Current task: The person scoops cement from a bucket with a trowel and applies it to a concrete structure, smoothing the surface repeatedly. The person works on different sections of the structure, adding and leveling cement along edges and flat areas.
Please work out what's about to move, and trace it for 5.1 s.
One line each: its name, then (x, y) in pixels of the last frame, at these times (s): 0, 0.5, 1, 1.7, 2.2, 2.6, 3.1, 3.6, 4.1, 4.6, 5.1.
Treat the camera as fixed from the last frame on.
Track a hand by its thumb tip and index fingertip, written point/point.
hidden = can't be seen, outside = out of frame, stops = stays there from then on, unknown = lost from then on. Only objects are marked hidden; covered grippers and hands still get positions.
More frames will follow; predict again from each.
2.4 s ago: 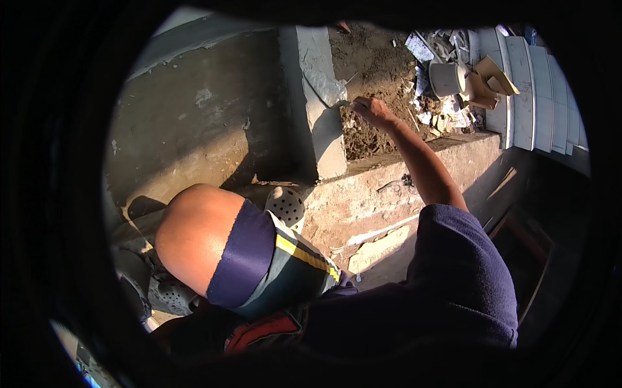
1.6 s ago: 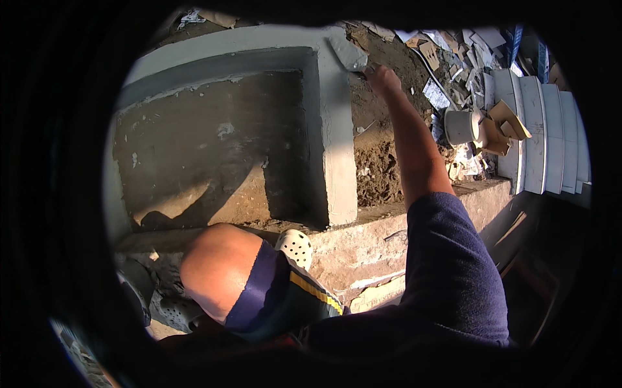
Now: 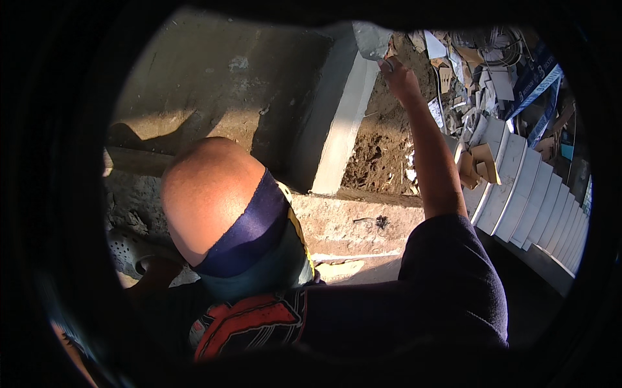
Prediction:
metal cement trowel: (370, 41) (366, 47) (362, 55) (348, 174) (395, 40) (381, 52) (348, 151) (395, 168) (415, 366) (381, 382) (462, 335)
grey cement bucket: (78, 209) (78, 209) (78, 209) (78, 209) (78, 209) (78, 209) (78, 209) (78, 209) (43, 223) hidden outside
right hand: (378, 62)/(386, 62) (322, 186)/(324, 184) (375, 56)/(376, 54) (371, 186)/(365, 187) (413, 50)/(408, 53) (401, 65)/(398, 70) (369, 162)/(373, 173) (390, 195)/(390, 207) (408, 387)/outside outside (453, 344)/(450, 353)

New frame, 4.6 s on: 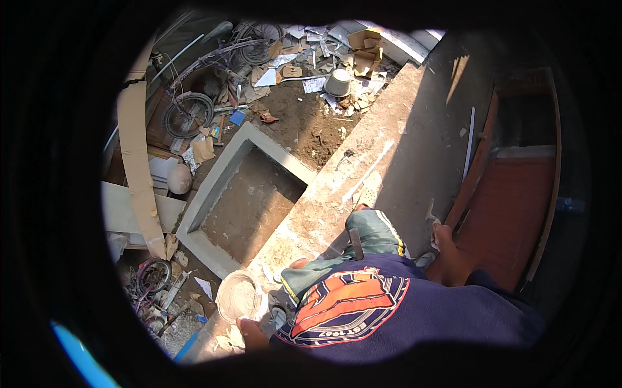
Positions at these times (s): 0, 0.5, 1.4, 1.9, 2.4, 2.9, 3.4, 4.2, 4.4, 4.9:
metal cement trowel: (431, 213) (447, 128) (388, 11) (327, 45) (260, 98) (286, 101) (307, 118) (308, 168) (311, 169) (301, 163)
grey cement bucket: (239, 297) (296, 245) (329, 146) (322, 149) (304, 123) (297, 103) (313, 123) (331, 117) stops
left hand: (246, 304)/(250, 301) (291, 269)/(294, 266) (337, 161)/(337, 160) (338, 152)/(342, 159) (321, 113)/(327, 119) (311, 96)/(315, 101) (318, 116)/(324, 120) (340, 107)/(343, 108) stops
right hand: (431, 223)/(432, 229) (454, 139)/(459, 145) (413, 18)/(413, 22) (282, 32)/(274, 33) (246, 81)/(242, 87) (273, 105)/(276, 108) (295, 112)/(295, 117) (306, 157)/(304, 157) (307, 164)/(306, 161) (301, 161)/(302, 160)

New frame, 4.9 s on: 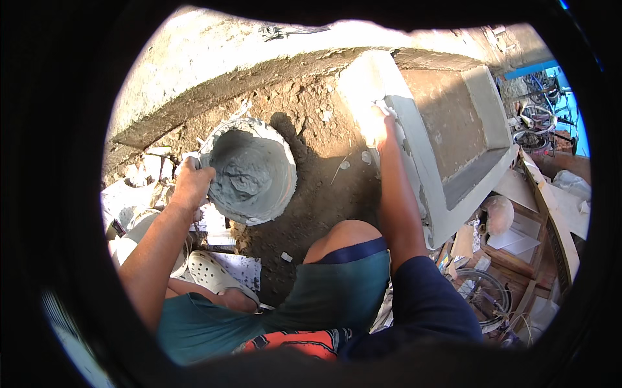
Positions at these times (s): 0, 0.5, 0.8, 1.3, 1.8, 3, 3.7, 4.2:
metal cement trowel: (373, 105) (361, 124) (389, 115) (373, 140) (392, 154) (384, 133) (381, 147) (401, 202)
left hand: (209, 176)/(201, 166) (201, 175)/(194, 167) (206, 172)/(201, 165) (208, 172)/(197, 158) (212, 173)/(204, 164) (216, 171)/(209, 162) (221, 171)/(213, 158) (226, 171)/(219, 158)
right hand: (371, 108)/(366, 111) (358, 132)/(356, 138) (385, 128)/(380, 132) (367, 150)/(367, 156) (380, 162)/(378, 165) (374, 150)/(373, 155) (375, 166)/(376, 172) (403, 213)/(400, 216)

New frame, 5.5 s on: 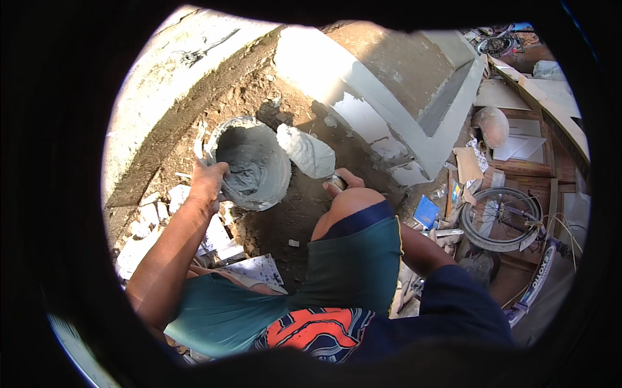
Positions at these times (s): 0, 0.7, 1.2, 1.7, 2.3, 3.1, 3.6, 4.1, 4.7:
metal cement trowel: (311, 155) (351, 115) (344, 114) (367, 144) (382, 131) (351, 109) (354, 87) (404, 152) (336, 73)
left hand: (229, 169)/(218, 160) (234, 163)/(223, 161) (242, 159)/(230, 155) (242, 157)/(228, 153) (243, 157)/(229, 152) (249, 156)/(231, 150) (244, 152)/(228, 141) (242, 154)/(226, 142) (235, 152)/(225, 141)
right hand: (326, 186)/(332, 178) (366, 137)/(368, 145) (350, 135)/(353, 144) (373, 161)/(382, 166) (390, 155)/(400, 161) (366, 127)/(374, 127) (372, 102)/(385, 114) (414, 162)/(428, 164) (356, 80)/(358, 82)

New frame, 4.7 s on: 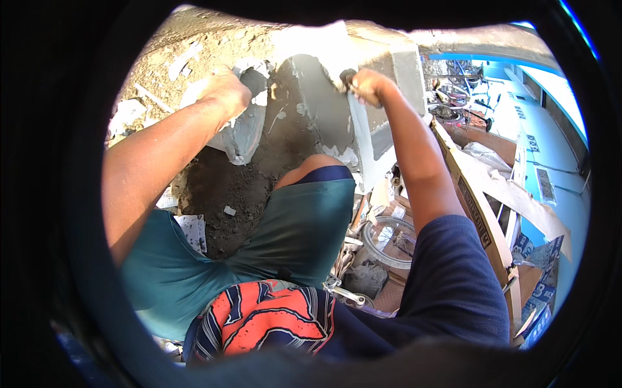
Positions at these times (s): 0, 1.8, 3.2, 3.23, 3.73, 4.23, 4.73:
metal cement trowel: (340, 76) (327, 178) (321, 184) (320, 183) (348, 180) (360, 208) (338, 170)
grey cement bucket: (236, 113) (237, 116) (287, 127) (287, 127) (280, 119) (286, 121) (287, 121)
left hand: (233, 94)/(221, 76) (218, 101)/(213, 87) (290, 96)/(276, 93) (290, 97)/(276, 94) (274, 88)/(265, 85) (285, 95)/(275, 91) (287, 94)/(279, 91)
right hand: (352, 91)/(352, 93) (328, 203)/(330, 202) (323, 210)/(327, 209) (323, 211)/(326, 210) (342, 193)/(338, 200) (355, 223)/(352, 227) (336, 181)/(338, 183)

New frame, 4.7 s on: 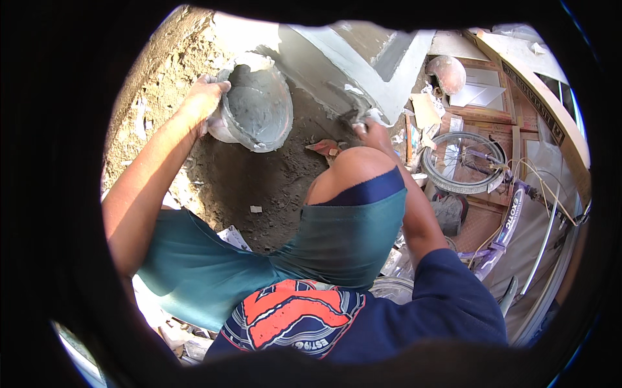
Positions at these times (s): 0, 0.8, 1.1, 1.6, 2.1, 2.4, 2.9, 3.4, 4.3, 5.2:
metal cement trowel: (354, 113) (356, 133) (379, 128) (344, 123) (268, 135) (305, 123) (359, 142) (355, 140) (385, 141) (347, 60)
grey cement bucket: (251, 103) (252, 104) (250, 103) (254, 105) (265, 114) (262, 108) (263, 105) (260, 103) stops
left hand: (230, 81)/(225, 83) (227, 85)/(223, 87) (216, 88)/(215, 88) (227, 90)/(224, 89) (247, 102)/(242, 103) (250, 101)/(241, 95) (235, 86)/(230, 87) (229, 85)/(228, 84) (231, 84)/(229, 84) (244, 82)/(236, 79)
right hand: (355, 125)/(361, 125) (371, 155)/(378, 154) (384, 148)/(391, 148) (368, 158)/(372, 149) (302, 141)/(299, 130) (323, 164)/(327, 150) (369, 170)/(374, 168) (362, 165)/(367, 164) (400, 165)/(405, 166) (358, 90)/(369, 91)

